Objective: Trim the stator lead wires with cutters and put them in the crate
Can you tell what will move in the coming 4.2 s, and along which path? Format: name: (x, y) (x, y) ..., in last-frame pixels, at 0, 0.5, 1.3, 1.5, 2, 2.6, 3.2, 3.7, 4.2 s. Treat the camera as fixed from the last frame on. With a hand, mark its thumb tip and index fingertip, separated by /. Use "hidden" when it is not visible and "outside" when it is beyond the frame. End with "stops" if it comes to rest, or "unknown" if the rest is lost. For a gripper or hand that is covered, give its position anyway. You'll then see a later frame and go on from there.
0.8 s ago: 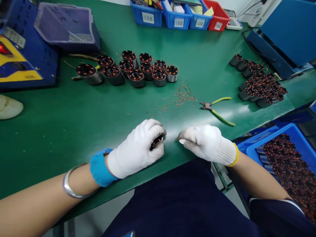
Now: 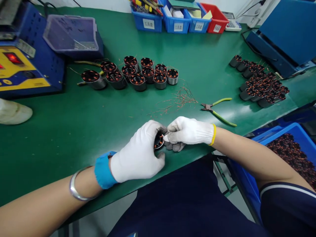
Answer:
copper-wound stator: (158, 140) (164, 141) (166, 159) (170, 145) (159, 148) (153, 136) (148, 140) stops
green-handled cutters: (214, 110) (214, 110) (214, 110) (214, 110) (214, 110) (213, 111) (204, 113) (179, 136) (176, 138)
right hand: (163, 143)/(168, 145) (175, 151)/(177, 152) (180, 156)/(181, 158) (181, 152)/(183, 154) (178, 147)/(180, 151) (219, 132)/(222, 112) (212, 120)/(213, 110) (191, 157)/(179, 146) (186, 157)/(183, 148)

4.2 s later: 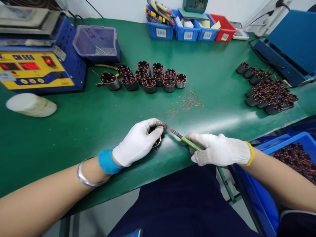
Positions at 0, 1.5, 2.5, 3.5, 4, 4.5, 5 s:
copper-wound stator: (156, 140) (179, 148) (178, 141) (174, 139) (170, 149) stops
green-handled cutters: (183, 138) (203, 132) stops
left hand: (167, 127)/(166, 131) (163, 143)/(158, 146) (163, 137)/(159, 137) (176, 136)/(171, 131) (146, 106)/(146, 111) (150, 107)/(149, 113) (173, 148)/(160, 117)
right hand: (191, 158)/(188, 149) (180, 154)/(176, 133) (179, 144)/(180, 128) (166, 163)/(170, 129) (166, 159)/(172, 143) (165, 163)/(168, 142) (172, 125)/(169, 125)

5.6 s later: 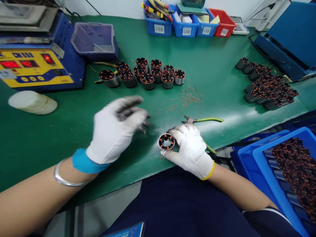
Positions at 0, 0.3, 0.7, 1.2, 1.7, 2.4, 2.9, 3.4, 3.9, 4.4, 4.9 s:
copper-wound stator: (166, 142) (167, 141) (167, 140) (167, 141) (166, 141) (167, 141) (167, 141) (166, 141) (167, 141) (176, 138) (259, 98)
green-handled cutters: (197, 123) (197, 123) (197, 123) (198, 125) (196, 121) (185, 124) (186, 118) (177, 122) (202, 125) (213, 124) (213, 124)
left hand: (154, 114)/(149, 100) (155, 114)/(151, 119) (171, 133)/(167, 114) (167, 127)/(167, 115) (169, 128)/(168, 113) (170, 128)/(169, 113) (169, 130)/(169, 112) (167, 130)/(168, 111) (145, 111)/(136, 93) (143, 107)/(128, 88) (148, 110)/(137, 90)
right hand: (162, 152)/(168, 135) (162, 151)/(169, 134) (191, 156)/(201, 112) (209, 140)/(206, 120) (208, 129)/(197, 109) (201, 128)/(186, 112) (199, 122)/(184, 104) (190, 123)/(176, 109) (202, 134)/(204, 115) (176, 143)/(176, 136) (251, 100)/(256, 99)

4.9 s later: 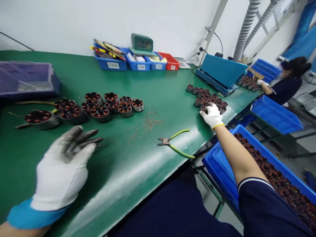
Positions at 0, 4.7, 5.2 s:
copper-wound stator: (205, 111) (226, 104) (226, 104)
left hand: (100, 146)/(83, 127) (122, 137)/(111, 130) unknown
right hand: (201, 113)/(204, 111) (160, 100)/(157, 90) (174, 85)/(179, 81)

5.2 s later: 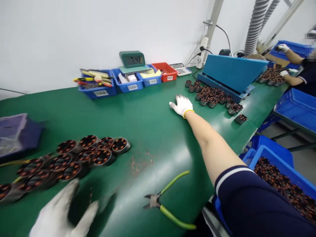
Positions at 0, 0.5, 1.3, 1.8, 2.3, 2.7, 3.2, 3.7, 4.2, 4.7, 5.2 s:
right hand: (171, 103)/(177, 96) (170, 92)/(177, 85) (188, 85)/(195, 79) (178, 85)/(182, 79) (171, 94)/(168, 85) (161, 89)/(160, 85) (163, 89)/(166, 90) (163, 92)/(161, 84) (161, 90)/(161, 89) (150, 92)/(148, 88) (156, 100)/(149, 89)

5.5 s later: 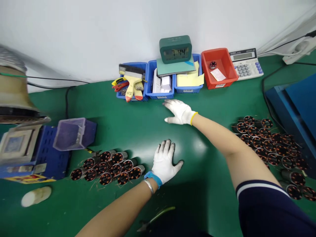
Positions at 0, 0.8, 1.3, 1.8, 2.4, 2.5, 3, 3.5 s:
left hand: (181, 161)/(174, 144) (181, 161)/(174, 144) (180, 160)/(173, 144) (181, 161)/(172, 144) (177, 161)/(167, 144) (177, 162)/(167, 144) (175, 165)/(167, 145) (176, 162)/(169, 144)
right hand: (168, 121)/(165, 105) (158, 123)/(153, 106) (157, 120)/(153, 104) (217, 101)/(234, 95) (189, 138)/(190, 122) (195, 118)/(200, 104) (154, 122)/(150, 107) (198, 80)/(209, 72)

